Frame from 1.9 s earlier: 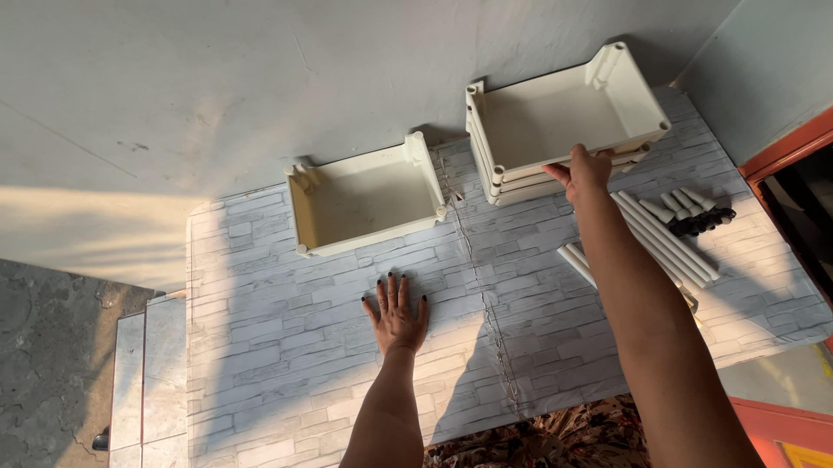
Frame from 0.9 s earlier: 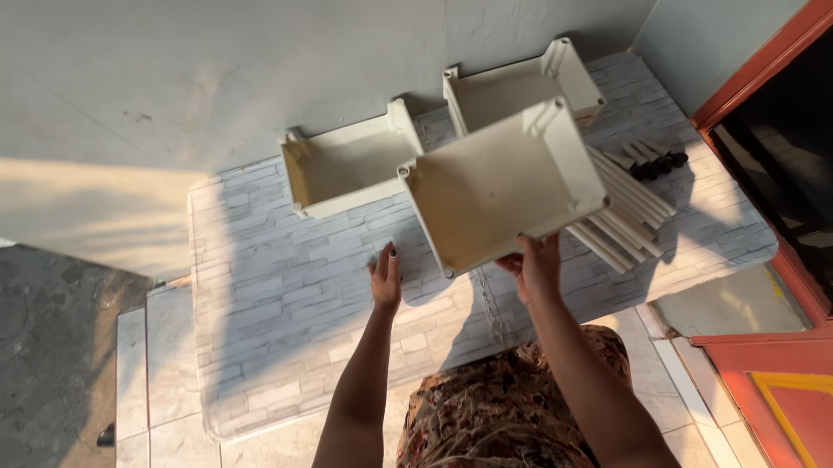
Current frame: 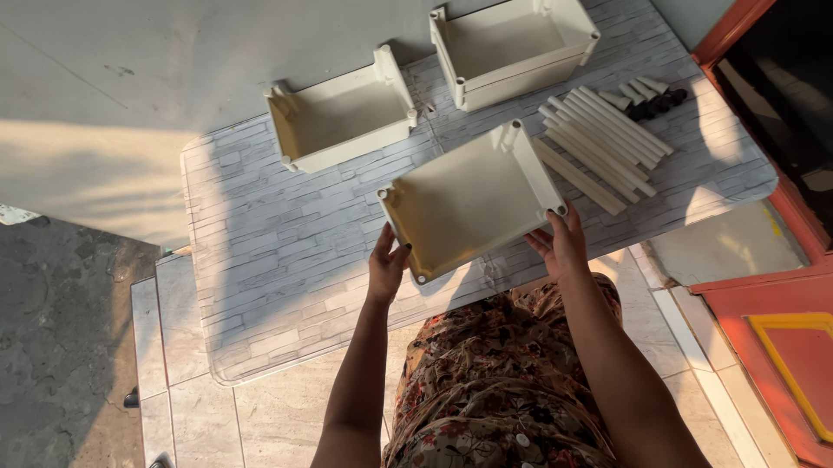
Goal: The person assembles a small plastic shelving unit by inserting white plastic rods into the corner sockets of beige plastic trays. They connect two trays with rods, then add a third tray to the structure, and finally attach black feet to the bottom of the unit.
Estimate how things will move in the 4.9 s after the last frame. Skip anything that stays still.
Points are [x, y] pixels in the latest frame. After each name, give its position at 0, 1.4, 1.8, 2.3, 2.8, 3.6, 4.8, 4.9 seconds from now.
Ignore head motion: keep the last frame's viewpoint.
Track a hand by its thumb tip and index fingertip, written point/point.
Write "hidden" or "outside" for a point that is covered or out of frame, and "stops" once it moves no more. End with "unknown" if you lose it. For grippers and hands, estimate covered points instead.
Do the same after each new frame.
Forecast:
beige plastic tray: [471, 203] [475, 195] [475, 189] [478, 167] [467, 167] [474, 164] [486, 154] [486, 157]
left hand: [406, 246]/[390, 220] [484, 201]/[472, 180] [534, 205]/[512, 173] [530, 218]/[511, 168] [484, 231]/[488, 197] [486, 222]/[497, 205] [507, 220]/[516, 201] [505, 220]/[515, 202]
right hand: [548, 214]/[565, 201] [525, 261]/[533, 247] [524, 259]/[529, 251] [524, 254]/[522, 252] [526, 238]/[525, 231] [536, 217]/[526, 210] [633, 124]/[635, 114] [627, 123]/[631, 113]

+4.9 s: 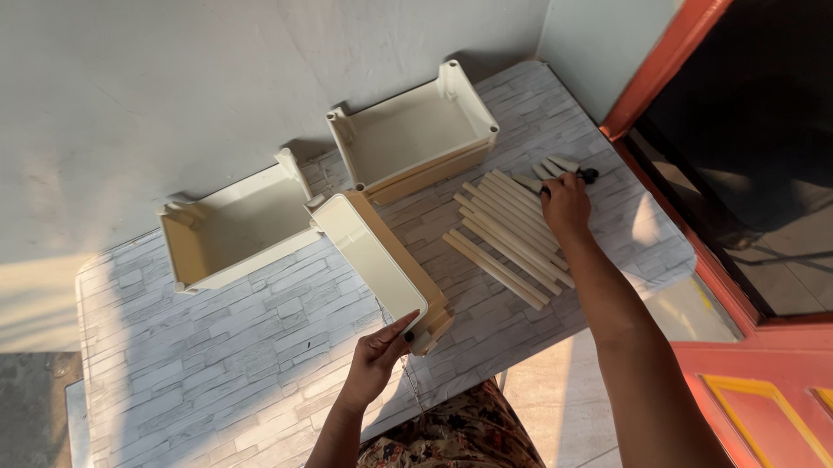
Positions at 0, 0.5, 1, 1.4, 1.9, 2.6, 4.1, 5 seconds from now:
beige plastic tray: [380, 268] [361, 288] [339, 291] [332, 299] [332, 294] [333, 293] [347, 285] [347, 285]
black caster foot with white stem: [536, 186] [528, 191] [463, 234] [423, 277] [418, 294] [434, 281] [441, 295] [441, 295]
left hand: [405, 336]/[416, 313] [364, 361]/[373, 336] [329, 376]/[334, 361] [329, 372]/[333, 364] [328, 363]/[331, 355] [330, 360]/[334, 352] [334, 370]/[330, 370] [338, 371]/[331, 366]
right hand: [544, 197]/[546, 187] [530, 196]/[537, 186] [473, 238]/[460, 228] [434, 280]/[432, 258] [429, 289]/[436, 273] [442, 288]/[454, 271] [569, 207]/[573, 198] [549, 193]/[560, 178]

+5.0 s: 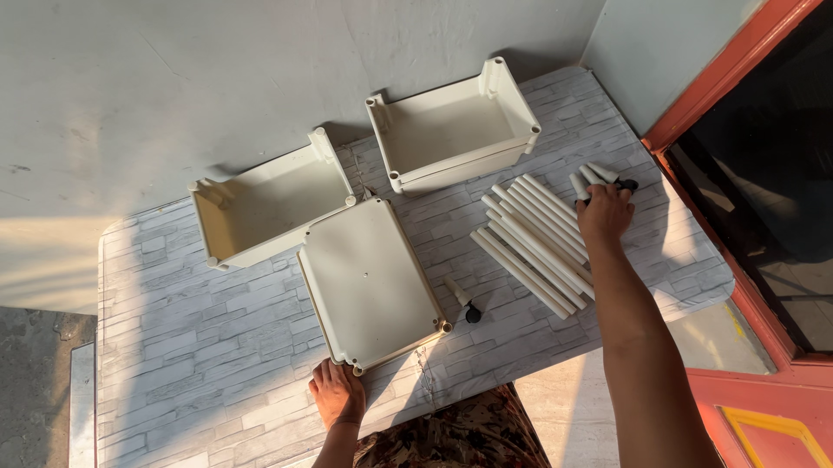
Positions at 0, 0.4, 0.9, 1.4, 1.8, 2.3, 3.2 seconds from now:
black caster foot with white stem: [582, 191] [576, 191] [503, 259] [458, 329] [437, 350] [406, 388] [424, 376]
left hand: [349, 368]/[342, 363] [349, 369]/[342, 364] [357, 367]/[349, 360] [360, 362]/[354, 362] [337, 350]/[341, 345] [400, 363]/[407, 340] [373, 349]/[382, 329]
right hand: [578, 206]/[590, 192] [574, 201]/[585, 190] [518, 257]/[507, 248] [478, 311]/[458, 306] [459, 342]/[453, 321] [441, 372]/[436, 344] [460, 357]/[445, 343]

